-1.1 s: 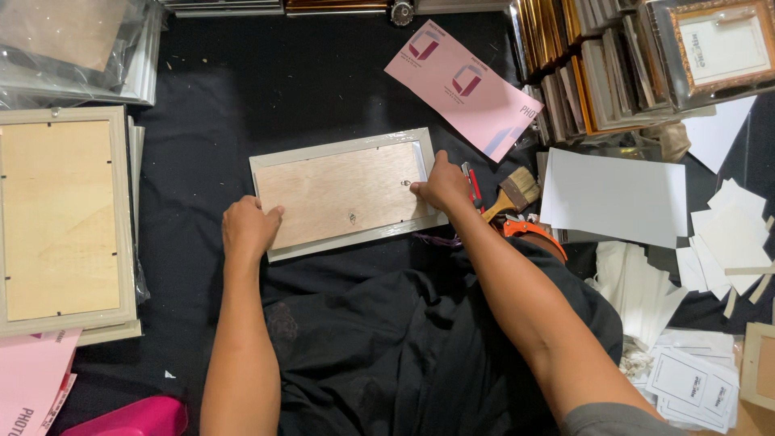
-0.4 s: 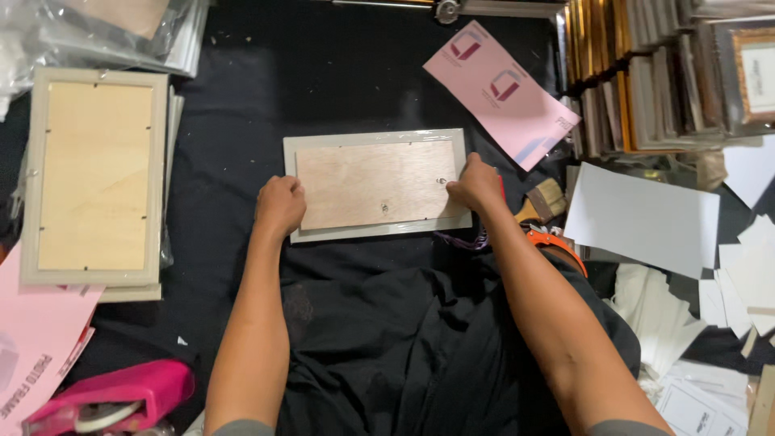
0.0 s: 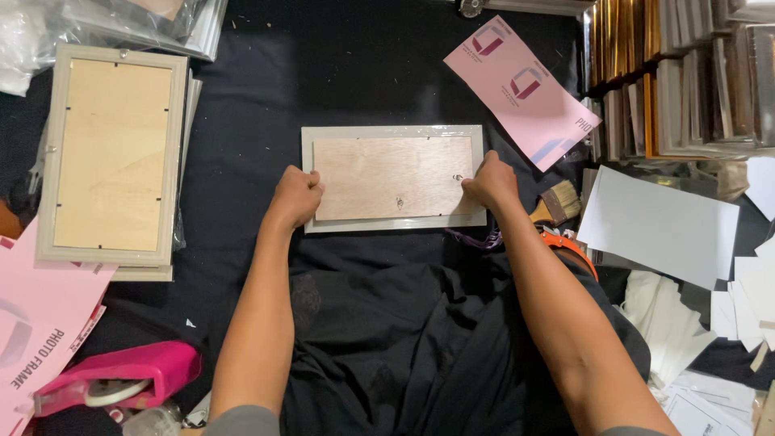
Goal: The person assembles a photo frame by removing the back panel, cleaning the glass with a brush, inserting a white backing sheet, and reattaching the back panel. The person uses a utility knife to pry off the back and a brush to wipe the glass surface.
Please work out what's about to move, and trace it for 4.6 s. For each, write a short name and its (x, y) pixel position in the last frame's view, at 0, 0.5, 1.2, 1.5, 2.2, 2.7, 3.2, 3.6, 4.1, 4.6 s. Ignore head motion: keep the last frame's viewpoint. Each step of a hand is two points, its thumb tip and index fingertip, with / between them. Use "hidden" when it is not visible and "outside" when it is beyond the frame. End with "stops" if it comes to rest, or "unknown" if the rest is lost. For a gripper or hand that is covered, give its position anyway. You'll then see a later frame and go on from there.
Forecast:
wooden back panel: (392, 178) (386, 170) (386, 173) (377, 175) (380, 171) (380, 176) (381, 172) (386, 173) (396, 169) (396, 173)
light grey photo frame: (394, 178) (387, 171) (385, 172) (380, 172) (378, 172) (380, 173) (381, 171) (385, 171) (396, 172) (396, 173)
left hand: (320, 189)/(321, 182) (328, 195)/(307, 170) (292, 175)/(282, 170) (290, 172)/(284, 169) (309, 174)/(294, 168) (311, 176)/(300, 171) (311, 182)/(298, 171) (303, 180)/(300, 172) (362, 213)/(327, 164) (336, 189)/(321, 182)
right hand: (463, 182)/(483, 171) (448, 176)/(474, 165) (380, 190)/(408, 152) (295, 206)/(343, 154) (295, 205)/(347, 158) (295, 207)/(344, 157) (297, 208)/(339, 155) (356, 207)/(355, 169) (396, 240)/(403, 220) (489, 176)/(485, 169)

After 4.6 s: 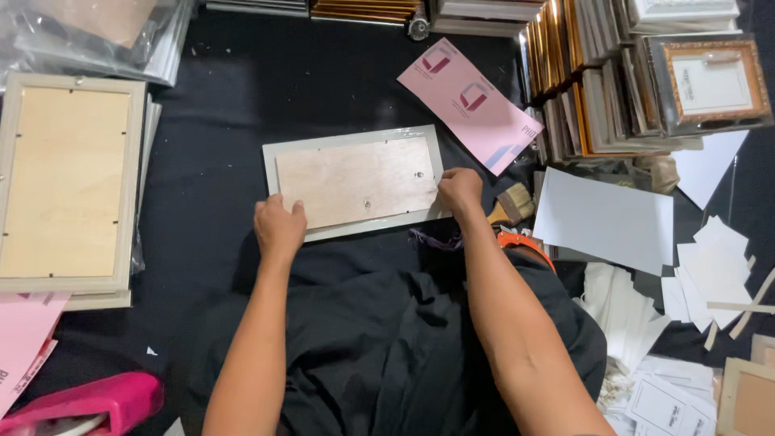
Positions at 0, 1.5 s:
left hand: (296, 201)/(281, 195) (289, 206)/(284, 214)
right hand: (445, 182)/(441, 175) (332, 239)/(339, 246)

